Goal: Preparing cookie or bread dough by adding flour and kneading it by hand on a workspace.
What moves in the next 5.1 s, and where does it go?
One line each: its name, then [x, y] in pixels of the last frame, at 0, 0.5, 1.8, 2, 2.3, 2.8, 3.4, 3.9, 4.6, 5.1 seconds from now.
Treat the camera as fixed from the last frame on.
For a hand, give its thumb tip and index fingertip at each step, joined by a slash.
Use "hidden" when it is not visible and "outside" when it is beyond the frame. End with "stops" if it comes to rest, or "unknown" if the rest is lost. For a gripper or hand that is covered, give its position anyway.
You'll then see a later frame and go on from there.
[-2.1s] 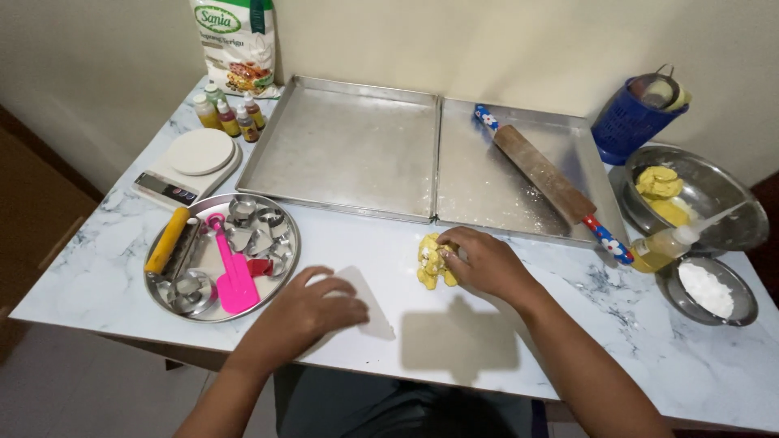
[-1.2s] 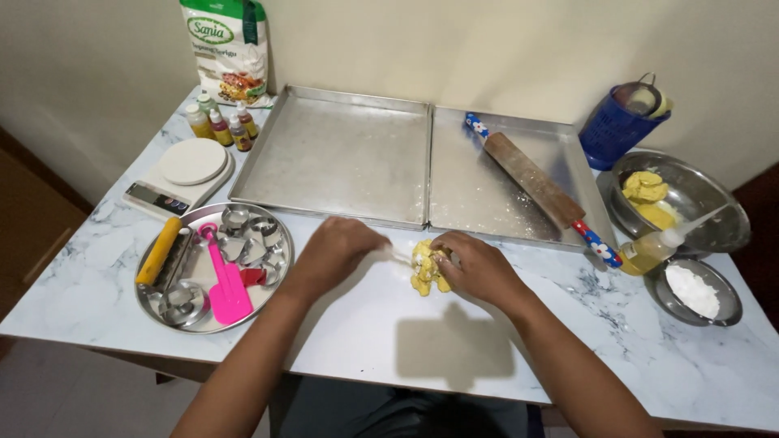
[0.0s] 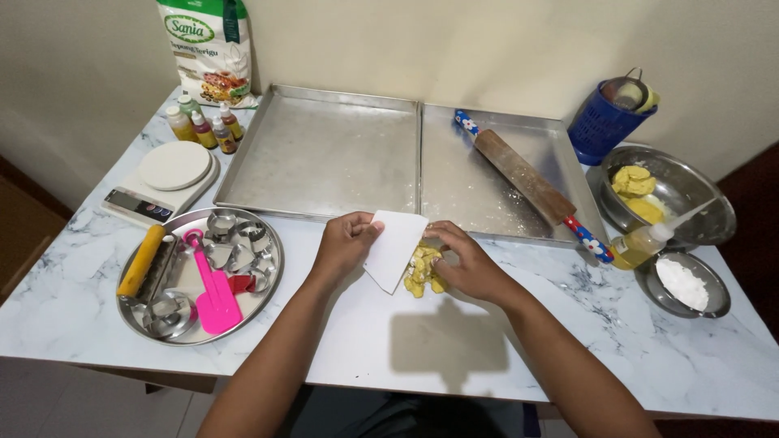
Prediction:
white plastic dough scraper: [393, 248] [379, 242] [244, 257] [241, 264] [252, 270] stops
left hand: [382, 224]/[383, 228] [361, 219]/[364, 222] [225, 234]/[219, 227] [220, 245]/[213, 235] [231, 244]/[213, 244] [388, 210]/[371, 186] [410, 227]/[398, 199] [406, 222]/[392, 197] [397, 227]/[383, 199] [396, 226]/[382, 199]
right hand: [436, 263]/[420, 238] [441, 263]/[429, 241] [418, 282]/[411, 267] [437, 272]/[413, 245] [457, 251]/[442, 231] [600, 276]/[581, 261] [698, 309]/[678, 291] [674, 299]/[666, 286] [688, 292]/[686, 278] [688, 293]/[684, 283]

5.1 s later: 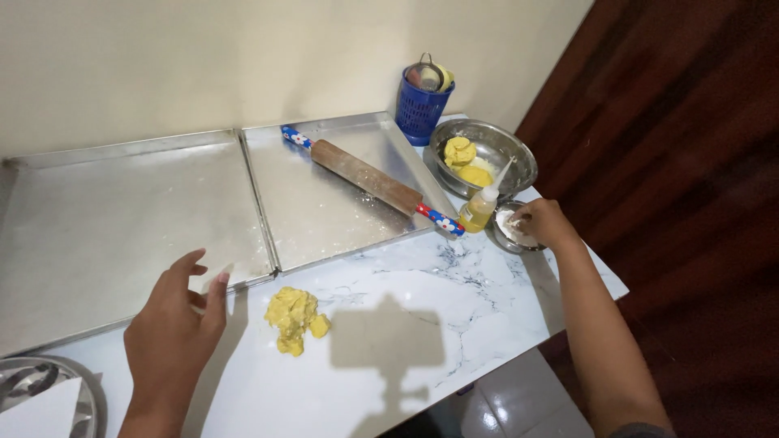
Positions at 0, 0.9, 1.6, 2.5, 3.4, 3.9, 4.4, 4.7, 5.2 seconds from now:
lump of yellow dough: [295, 318] [295, 318] [295, 318] [293, 317] [292, 313] [305, 313] [292, 314] [268, 297] [274, 310]
left hand: [224, 282]/[196, 256] [219, 276]/[194, 256] [217, 273]/[194, 251] [212, 268]/[188, 246] stops
right hand: [517, 226]/[512, 219] [509, 220]/[504, 211] [292, 293]/[276, 290] [309, 323]/[255, 304] [291, 337]/[281, 281] [318, 319]/[300, 300] [312, 305]/[293, 299] [288, 293]/[267, 271] [290, 323]/[245, 290]

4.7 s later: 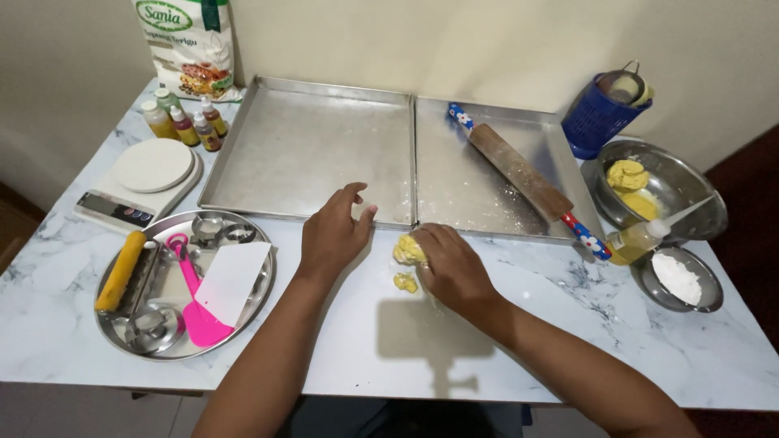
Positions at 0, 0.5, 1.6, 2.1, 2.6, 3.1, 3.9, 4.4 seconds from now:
lump of yellow dough: [410, 254] [407, 268] [400, 263] [393, 264] [397, 261] [404, 271] [397, 273] [391, 267]
right hand: [425, 258]/[415, 233] [415, 285]/[389, 243] [415, 268]/[391, 241] [394, 299]/[398, 241] [402, 270]/[391, 242] [430, 293]/[386, 248] [412, 280]/[390, 267] [386, 294]/[390, 255]

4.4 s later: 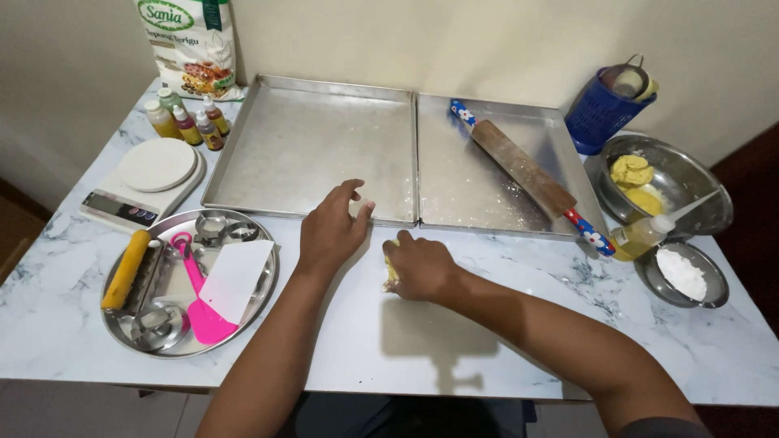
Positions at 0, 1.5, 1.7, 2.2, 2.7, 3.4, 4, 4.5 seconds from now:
lump of yellow dough: [392, 264] [434, 283] [437, 284] [427, 279] [431, 236] [414, 262] [404, 263] [404, 273]
right hand: [387, 291]/[391, 252] [447, 276]/[444, 274] [462, 288]/[434, 259] [444, 288]/[418, 263] [433, 248]/[434, 228] [422, 280]/[405, 246] [419, 279]/[403, 253] [414, 294]/[402, 268]

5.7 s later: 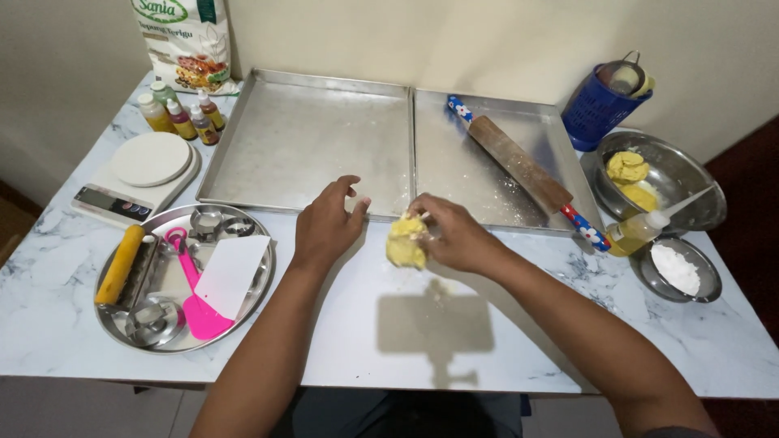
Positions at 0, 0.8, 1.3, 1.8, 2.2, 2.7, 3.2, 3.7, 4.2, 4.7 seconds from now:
lump of yellow dough: [407, 242] [402, 252] [392, 251] [401, 255] [398, 261] [431, 275] [452, 287] [431, 290] [435, 290] [426, 290]
right hand: [414, 239]/[409, 222] [414, 261]/[387, 241] [406, 239]/[392, 227] [424, 255]/[384, 225] [412, 278]/[379, 248] [437, 294]/[407, 255] [469, 290]/[440, 273] [444, 278]/[425, 272] [452, 284]/[416, 252] [432, 274]/[421, 269]

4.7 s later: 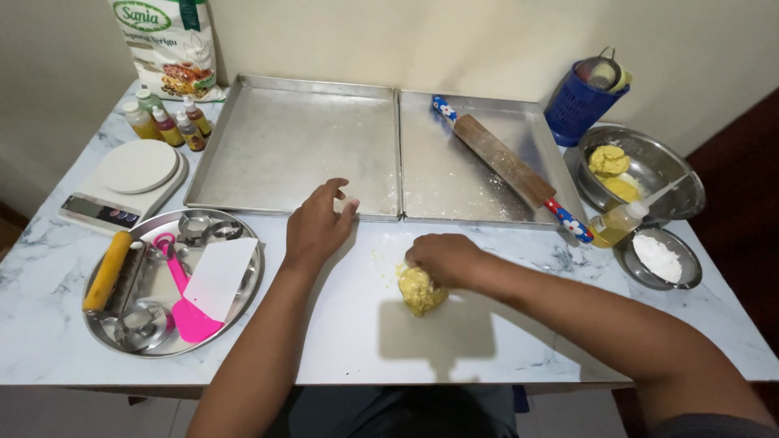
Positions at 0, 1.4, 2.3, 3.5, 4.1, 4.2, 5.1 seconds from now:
lump of yellow dough: [420, 288] [436, 236] [412, 263] [440, 227] [424, 271] [424, 272] [410, 267]
right hand: [425, 272]/[414, 267] [436, 263]/[430, 209] [429, 267]/[399, 228] [444, 247]/[444, 214] [454, 282]/[417, 241] [453, 298]/[406, 246] [428, 259]/[393, 248]

